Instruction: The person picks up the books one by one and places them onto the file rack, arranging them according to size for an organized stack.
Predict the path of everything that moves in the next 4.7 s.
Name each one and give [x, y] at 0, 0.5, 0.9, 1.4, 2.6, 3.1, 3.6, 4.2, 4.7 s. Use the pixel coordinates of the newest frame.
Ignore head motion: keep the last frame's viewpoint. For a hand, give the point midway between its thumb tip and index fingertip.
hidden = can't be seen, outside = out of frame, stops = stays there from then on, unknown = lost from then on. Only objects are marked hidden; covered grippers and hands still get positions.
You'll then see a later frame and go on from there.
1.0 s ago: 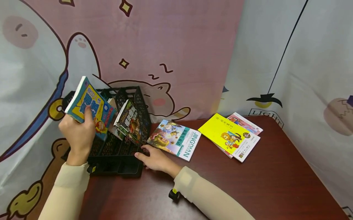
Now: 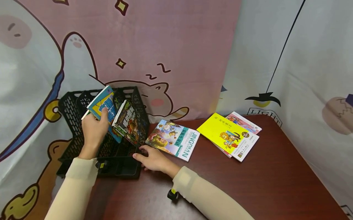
left hand: [105, 109] [107, 108] [112, 120] [114, 122] [150, 127] [184, 140] [197, 139] [206, 132] [206, 130]
right hand: [137, 152] [137, 152] [137, 152] [137, 153] [151, 156] [181, 146] [200, 137] [255, 132] [259, 135]

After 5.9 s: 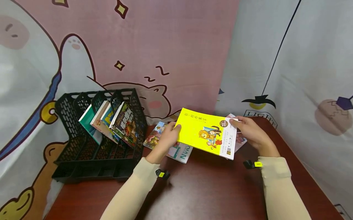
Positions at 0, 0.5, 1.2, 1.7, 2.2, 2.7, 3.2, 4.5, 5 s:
yellow book with a lion: [206, 133] [192, 136] [177, 147] [172, 131] [165, 135] [151, 139] [125, 145] [87, 157] [46, 152]
left hand: [182, 125] [167, 129] [156, 128] [151, 118] [156, 121] [143, 125] [117, 132] [75, 146] [28, 146]
right hand: [231, 120] [212, 120] [190, 138] [188, 128] [181, 134] [177, 146] [164, 152] [135, 150] [134, 150]

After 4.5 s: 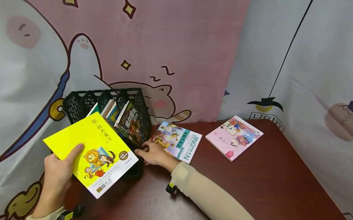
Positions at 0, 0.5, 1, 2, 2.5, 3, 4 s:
yellow book with a lion: [93, 154] [53, 149] [51, 134] [87, 113] [92, 110] [95, 116] [92, 117]
left hand: [81, 143] [37, 142] [35, 131] [84, 116] [92, 118] [97, 127] [138, 132]
right hand: [139, 149] [138, 149] [139, 149] [139, 149] [139, 149] [139, 150] [159, 154]

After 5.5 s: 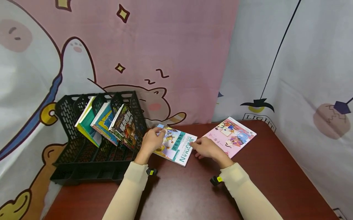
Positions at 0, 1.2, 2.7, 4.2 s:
white and teal JINGDIAN book: [172, 145] [176, 147] [183, 134] [177, 140]
left hand: [166, 130] [161, 135] [164, 124] [169, 130]
right hand: [193, 146] [198, 143] [204, 123] [204, 120]

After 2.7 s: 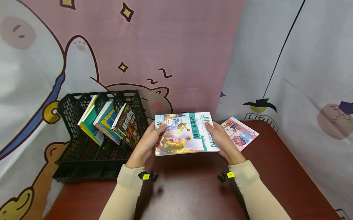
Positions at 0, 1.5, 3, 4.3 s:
white and teal JINGDIAN book: [185, 133] [180, 139] [177, 131] [169, 138]
left hand: [167, 124] [172, 130] [158, 113] [163, 121]
right hand: [207, 122] [206, 120] [191, 127] [184, 138]

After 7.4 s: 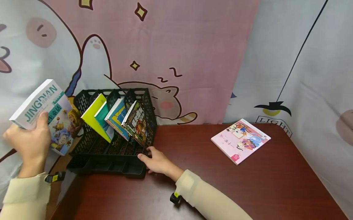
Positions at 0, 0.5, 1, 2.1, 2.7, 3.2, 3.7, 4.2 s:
white and teal JINGDIAN book: [67, 120] [68, 109] [81, 109] hidden [85, 115] stops
right hand: [143, 152] [143, 152] [143, 152] [144, 153] [166, 154] [206, 137] unknown

